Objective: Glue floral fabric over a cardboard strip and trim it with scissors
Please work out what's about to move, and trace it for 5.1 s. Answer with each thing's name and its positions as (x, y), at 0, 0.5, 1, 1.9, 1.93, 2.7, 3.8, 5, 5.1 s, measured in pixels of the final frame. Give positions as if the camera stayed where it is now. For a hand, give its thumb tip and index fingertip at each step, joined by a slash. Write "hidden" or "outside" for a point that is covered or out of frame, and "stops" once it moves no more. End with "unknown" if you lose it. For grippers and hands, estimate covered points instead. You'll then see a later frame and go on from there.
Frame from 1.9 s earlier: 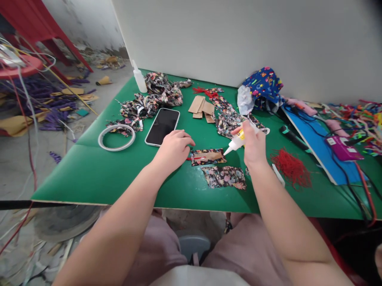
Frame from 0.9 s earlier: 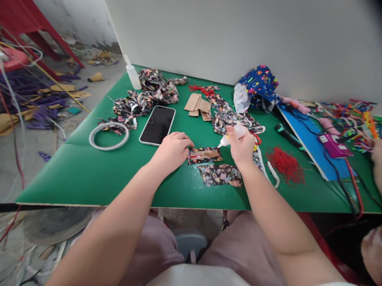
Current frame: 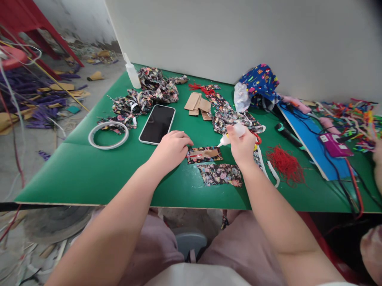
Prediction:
right hand: (227, 125)/(230, 135) (238, 122)/(235, 118) (233, 123)/(235, 126) (235, 121)/(236, 136) (235, 121)/(236, 136) (233, 122)/(235, 136) (232, 122)/(231, 132) (245, 117)/(237, 131) (245, 117)/(237, 131)

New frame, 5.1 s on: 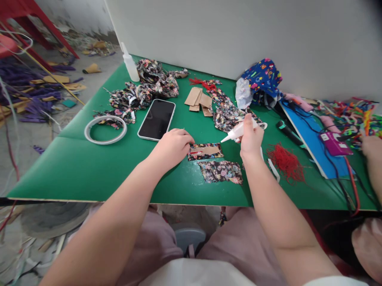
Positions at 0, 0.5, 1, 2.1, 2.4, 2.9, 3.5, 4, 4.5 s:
left hand: (188, 143)/(194, 145) (213, 168)/(218, 164) (226, 180)/(228, 169) (225, 180)/(224, 169) (225, 180)/(224, 169) (224, 181)/(225, 170) (226, 182)/(226, 174) (227, 185)/(228, 183) (225, 182)/(227, 179)
right hand: (248, 114)/(239, 128) (240, 116)/(236, 130) (234, 118)/(234, 131) (236, 117)/(236, 130) (239, 116)/(236, 130) (240, 118)/(237, 131) (240, 117)/(238, 130) (239, 122)/(238, 136) (236, 124)/(235, 137)

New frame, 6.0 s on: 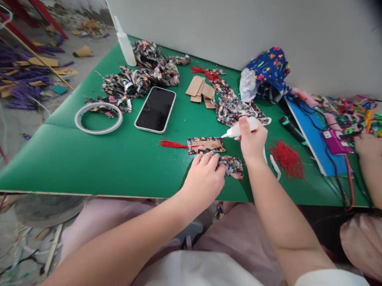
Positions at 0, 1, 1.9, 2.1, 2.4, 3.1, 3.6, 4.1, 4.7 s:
white glue bottle with yellow label: (239, 129) (240, 132) (238, 135) (238, 135) (243, 133) (238, 136) stops
left hand: (222, 173)/(223, 168) (221, 170)/(223, 166) (219, 167)/(219, 164) (208, 153)/(208, 149) (192, 151)/(190, 135) (189, 153)/(186, 139) stops
right hand: (241, 117)/(238, 126) (237, 119)/(238, 131) (233, 122)/(236, 135) (232, 123)/(236, 136) (243, 118)/(244, 135) (230, 129)/(238, 140) (230, 129)/(238, 140) (232, 128)/(237, 138) (232, 127)/(236, 135)

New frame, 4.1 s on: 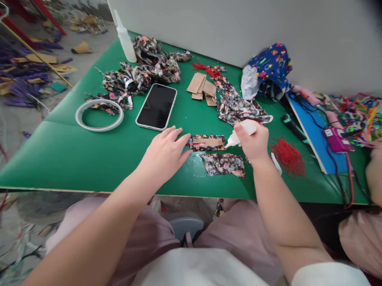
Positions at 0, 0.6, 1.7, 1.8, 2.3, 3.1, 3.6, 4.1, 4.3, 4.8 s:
white glue bottle with yellow label: (241, 133) (240, 133) (236, 134) (235, 134) (228, 136) (215, 137) (207, 139) (205, 138) (204, 138) (207, 139)
left hand: (191, 150)/(189, 135) (189, 150)/(188, 136) (186, 146)/(186, 142) (186, 146)/(186, 143) (189, 149)/(187, 152) stops
right hand: (234, 125)/(239, 136) (234, 124)/(238, 132) (229, 128)/(235, 137) (228, 127)/(234, 137) (219, 131)/(227, 140) (203, 133)/(215, 140) (193, 135)/(203, 141) (190, 135)/(199, 139) (190, 136)/(200, 141) (194, 135)/(204, 141)

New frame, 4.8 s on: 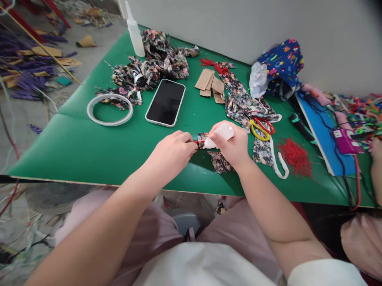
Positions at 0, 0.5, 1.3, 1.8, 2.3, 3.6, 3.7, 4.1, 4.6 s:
white glue bottle with yellow label: (218, 136) (217, 136) (216, 130) (215, 128) (215, 125) (212, 121) (212, 121) (213, 120) (215, 119)
right hand: (206, 132)/(214, 138) (206, 132)/(211, 136) (206, 125)/(212, 131) (205, 121)/(213, 128) (205, 119)/(213, 127) (201, 115)/(212, 125) (201, 115)/(212, 124) (202, 113)/(212, 123) (205, 112)/(214, 122)

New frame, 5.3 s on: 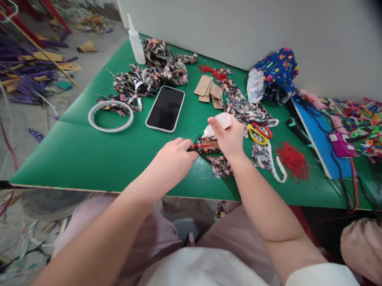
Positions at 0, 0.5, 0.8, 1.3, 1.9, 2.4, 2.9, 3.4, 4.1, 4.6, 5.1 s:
white glue bottle with yellow label: (217, 126) (224, 126) (227, 125) (234, 126) (244, 126) (246, 126) (240, 127) (234, 126) (221, 126) (216, 126) (215, 127)
right hand: (208, 118)/(217, 129) (216, 118)/(222, 128) (219, 118)/(225, 128) (227, 118)/(231, 128) (239, 116)/(241, 127) (241, 116)/(244, 127) (234, 116)/(238, 128) (226, 117)/(233, 129) (211, 118)/(220, 130) (204, 119)/(213, 129) (204, 120)/(215, 131)

